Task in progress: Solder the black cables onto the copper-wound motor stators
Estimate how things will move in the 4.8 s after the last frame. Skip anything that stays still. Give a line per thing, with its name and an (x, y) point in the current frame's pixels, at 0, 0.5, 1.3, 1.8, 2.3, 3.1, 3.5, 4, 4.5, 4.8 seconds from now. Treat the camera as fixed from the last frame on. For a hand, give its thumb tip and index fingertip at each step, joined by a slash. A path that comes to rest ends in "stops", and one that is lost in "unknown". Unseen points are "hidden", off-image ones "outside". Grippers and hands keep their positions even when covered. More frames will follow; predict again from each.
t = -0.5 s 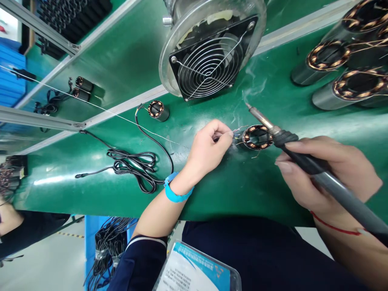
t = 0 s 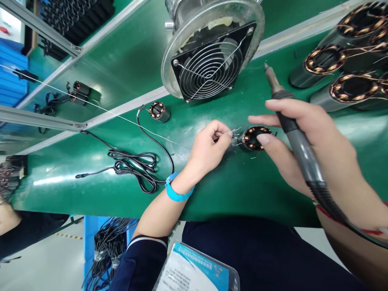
soldering iron: (295, 137) (290, 134) (271, 136) (278, 134) (321, 181) (316, 179) (318, 174) (288, 144) (272, 147) (271, 147)
left hand: (229, 134)/(229, 138) (227, 134)/(226, 136) (226, 139)/(229, 144) (223, 135)/(226, 140) (226, 134)/(229, 139) (227, 134)/(230, 139) (227, 133)/(230, 138) (229, 133)/(231, 137) (226, 137)/(229, 142) (234, 142)/(233, 146)
right hand: (258, 136)/(262, 101) (251, 138)/(264, 105) (241, 143)/(248, 111) (251, 133)/(257, 103) (280, 168)/(288, 161) (278, 167)/(286, 160) (282, 164)/(289, 156) (258, 141)/(263, 110) (250, 144)/(253, 121) (247, 144)/(248, 121)

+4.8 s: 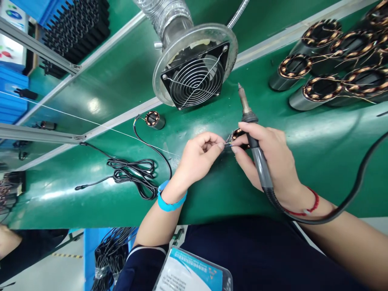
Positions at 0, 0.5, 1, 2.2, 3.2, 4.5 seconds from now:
soldering iron: (255, 145) (257, 144) (257, 152) (295, 187) (293, 162) (258, 138)
left hand: (224, 143)/(223, 148) (225, 146)/(231, 147) (216, 144)/(223, 146) (221, 147)/(228, 151) (221, 148)/(227, 150) (231, 142)/(223, 145)
right hand: (235, 145)/(231, 124) (234, 143)/(232, 121) (242, 151)/(232, 136) (272, 181)/(274, 186) (264, 160)/(276, 134) (236, 142)/(230, 123)

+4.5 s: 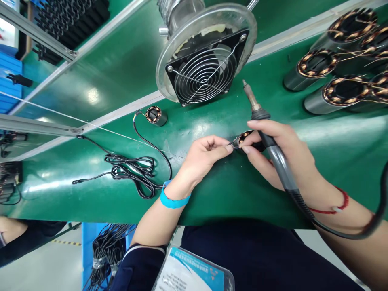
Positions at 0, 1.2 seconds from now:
left hand: (238, 146)/(229, 148) (232, 141)/(228, 149)

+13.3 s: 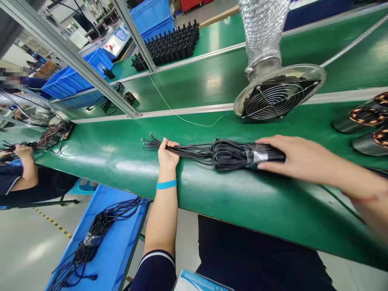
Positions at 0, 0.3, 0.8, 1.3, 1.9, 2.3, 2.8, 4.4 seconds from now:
taped bundle of black cables: (252, 155) (256, 192) (249, 213) (255, 159) (252, 163) (237, 166) (237, 167) (246, 164)
left hand: (165, 137)/(166, 144) (160, 138)/(165, 143) (156, 146)/(164, 152) (166, 140)/(166, 145) (153, 129)/(159, 137) (155, 133)/(159, 139) stops
right hand: (255, 163)/(252, 147) (278, 226)/(266, 220) (289, 271)/(256, 270) (308, 162)/(300, 150) (264, 166)/(257, 153) (250, 159)/(243, 156) (237, 158)/(233, 160) unknown

